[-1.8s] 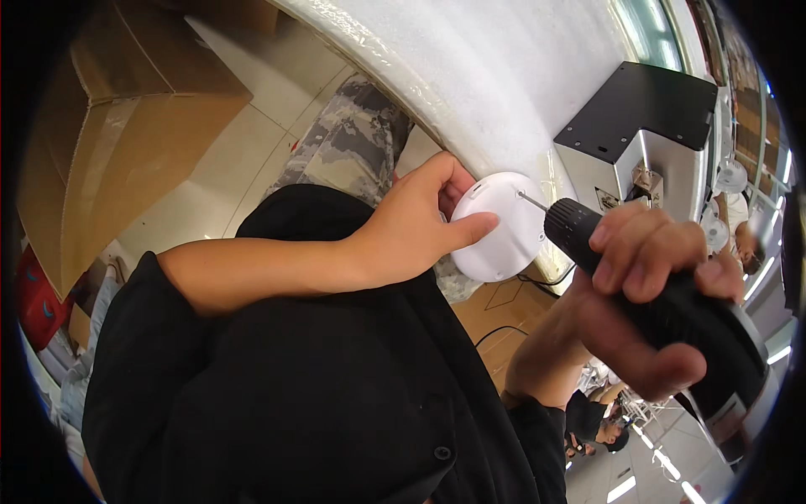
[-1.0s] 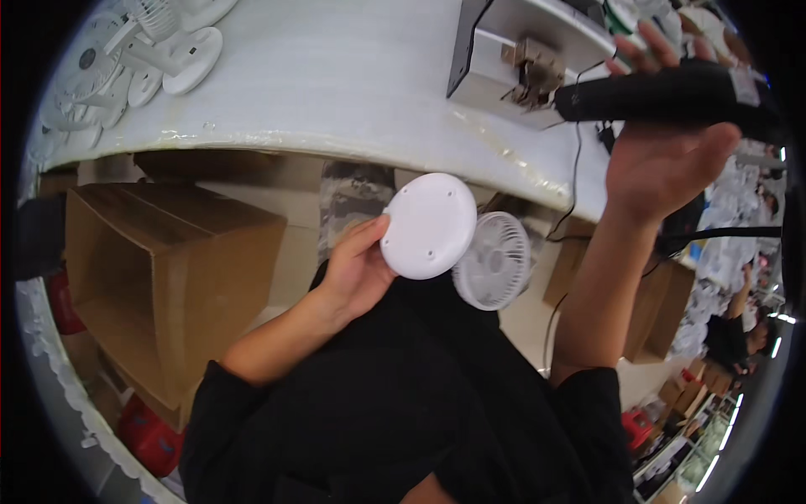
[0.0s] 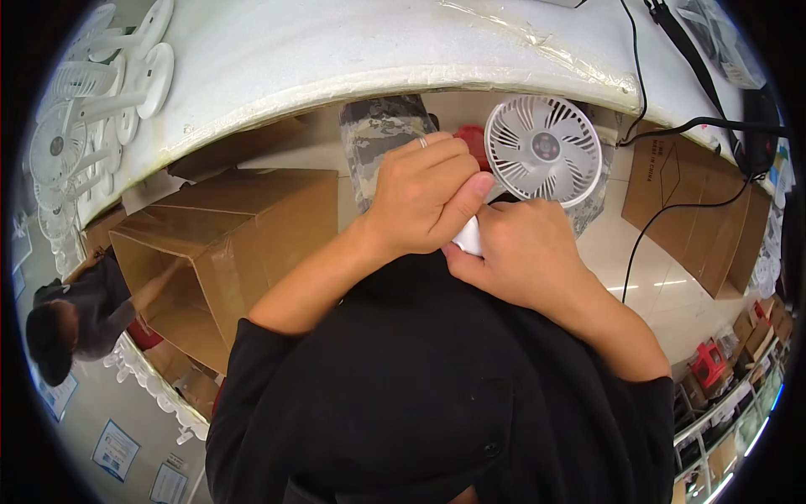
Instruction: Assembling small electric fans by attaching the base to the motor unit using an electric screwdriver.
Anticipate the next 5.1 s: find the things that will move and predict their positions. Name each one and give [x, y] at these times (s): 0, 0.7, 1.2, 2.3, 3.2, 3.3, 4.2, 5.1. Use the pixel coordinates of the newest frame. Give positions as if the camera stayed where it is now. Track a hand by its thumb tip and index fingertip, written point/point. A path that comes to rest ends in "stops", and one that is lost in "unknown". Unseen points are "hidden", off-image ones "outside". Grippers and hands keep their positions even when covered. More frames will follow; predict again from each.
small white desk fan: [510, 183] [495, 178] [497, 174] [482, 174] [469, 168] [467, 170] [466, 179] [194, 87]
left hand: [479, 185]/[473, 192] [440, 135]/[448, 161] [464, 147]/[455, 174] [411, 124]/[426, 165] [367, 158]/[406, 164] [356, 146]/[395, 155] [372, 143]/[400, 191] [75, 140]/[125, 177]
right hand: [462, 239]/[496, 235] [467, 228]/[494, 225] [460, 231]/[489, 223] [446, 246]/[486, 238] [422, 231]/[449, 213] [413, 228]/[447, 213] [408, 243]/[436, 223] [605, 209]/[600, 172]

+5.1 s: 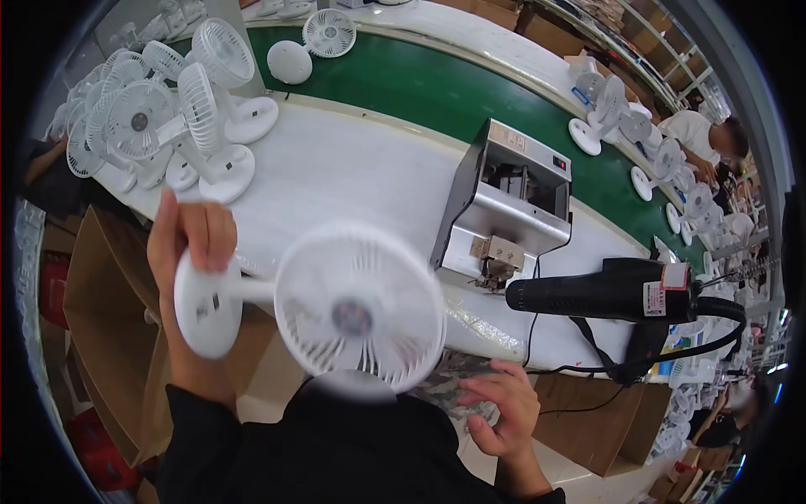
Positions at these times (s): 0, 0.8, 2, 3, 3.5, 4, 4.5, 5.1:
black electric screwdriver: [602, 294] [602, 294] [602, 294] [602, 294] [611, 309] [642, 347] [619, 324] [600, 302]
small white desk fan: [309, 302] [401, 57] [399, 73] [399, 73] hidden hidden hidden hidden
small white desk fan: [598, 117] [598, 117] [613, 135] [155, 281] [384, 357] [412, 359] stops
left hand: [176, 191]/[199, 265] [375, 58]/[368, 44] [411, 199]/[407, 189] [88, 310]/[81, 262] [364, 362]/[366, 342] [401, 363]/[404, 346] stops
right hand: [464, 411]/[466, 391] [715, 259]/[708, 253] [641, 133]/[647, 134] unknown

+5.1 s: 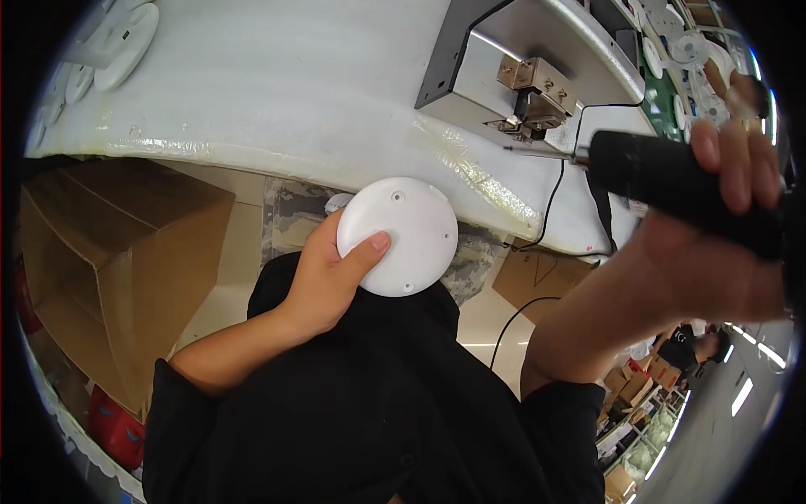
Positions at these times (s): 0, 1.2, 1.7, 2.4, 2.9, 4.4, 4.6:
black electric screwdriver: [693, 189] [573, 294] [604, 369] [708, 239] [630, 270] [698, 320] [719, 284]
small white desk fan: [395, 237] [402, 232] [405, 236] [417, 239] [419, 233] [397, 217] [393, 230]
left hand: [383, 237]/[385, 212] [394, 238]/[396, 215] [393, 239]/[396, 214] [406, 239]/[404, 218] [411, 230]/[407, 216] [391, 229]/[384, 198] [377, 249]/[376, 217]

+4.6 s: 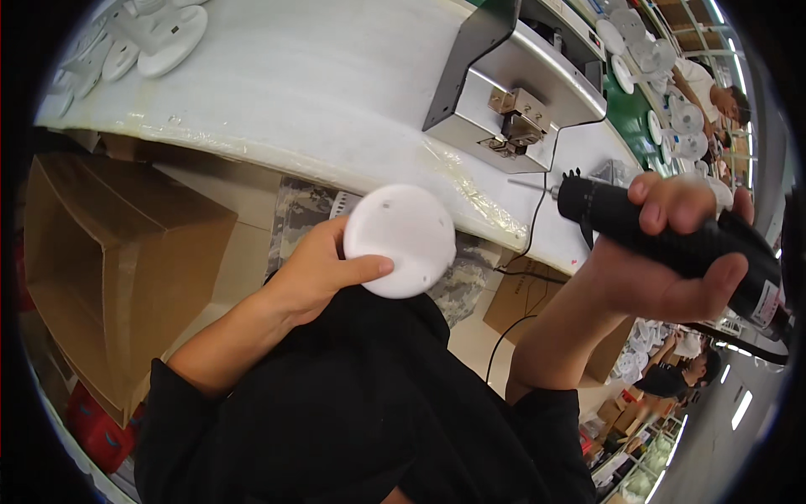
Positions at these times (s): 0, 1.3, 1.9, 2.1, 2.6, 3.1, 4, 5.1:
black electric screwdriver: [667, 239] [575, 214] [510, 195] [481, 194] [597, 256] [643, 161] [640, 174] [499, 142]
small white desk fan: [398, 239] [415, 237] [414, 236] [414, 236] [415, 239] [409, 229] [412, 226] [426, 224]
left hand: [384, 254]/[383, 229] [403, 230]/[404, 234] [408, 250]/[403, 235] [414, 271]/[401, 235] [414, 270]/[409, 240] [393, 231]/[392, 232] [396, 220]/[393, 227] [412, 224]/[405, 233]
right hand: [733, 286]/[739, 179] [684, 267]/[658, 137] [645, 292]/[598, 151] [627, 312]/[582, 161] [694, 389]/[740, 188] [746, 213]/[712, 113] [750, 275]/[731, 135] [665, 218]/[576, 69]

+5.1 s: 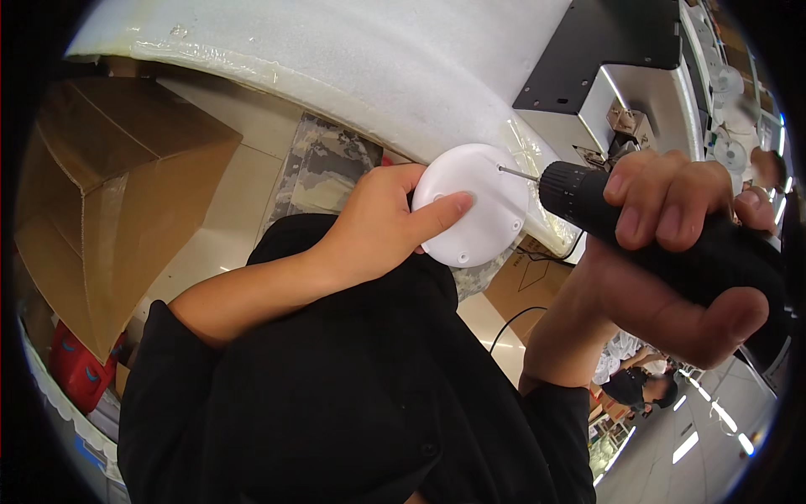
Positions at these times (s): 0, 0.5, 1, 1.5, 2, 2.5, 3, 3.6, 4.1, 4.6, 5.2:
black electric screwdriver: [674, 239] [661, 257] [706, 309] [702, 224] [731, 293] stops
small white desk fan: [471, 205] [471, 202] [465, 195] [424, 250] [413, 277] [440, 268] [433, 265] [437, 265] [442, 266] [442, 267] [433, 263]
left hand: [458, 204]/[443, 207] [461, 207]/[448, 199] [457, 219]/[449, 190] [357, 192]/[398, 202] [348, 233]/[396, 236] [405, 258]/[413, 250] [400, 234]/[379, 263] [383, 195]/[386, 238] [406, 233]/[383, 263] [438, 193]/[418, 228] [379, 203]/[383, 253]
right hand: [734, 356]/[756, 196] [736, 341]/[747, 146] unknown

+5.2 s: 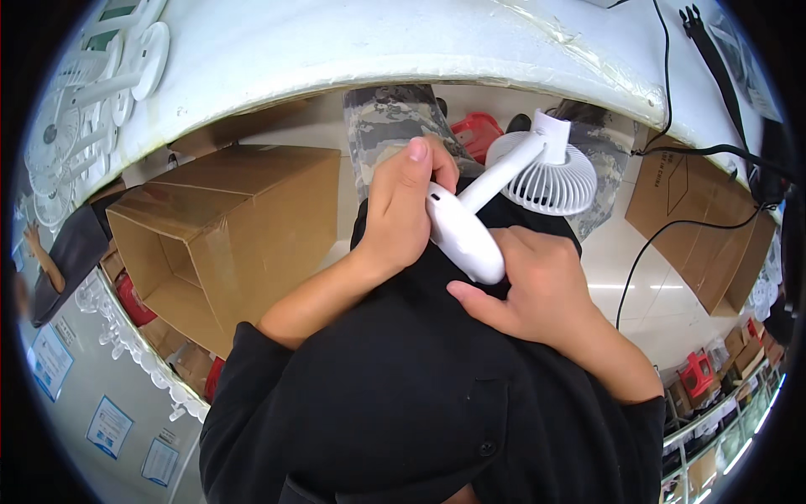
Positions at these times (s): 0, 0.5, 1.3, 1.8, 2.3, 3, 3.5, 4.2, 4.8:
small white desk fan: [506, 186] [513, 200] [506, 195] [499, 198] [300, 263] hidden hidden hidden hidden
left hand: [411, 143]/[448, 193] [444, 167]/[452, 215] [445, 161]/[450, 206] [473, 164]/[480, 180] [286, 259]/[302, 215] unknown
right hand: [462, 274]/[498, 253] [459, 269]/[489, 253] [470, 256]/[513, 251] [487, 246]/[521, 247] [538, 174]/[550, 188] [638, 306]/[642, 299] unknown

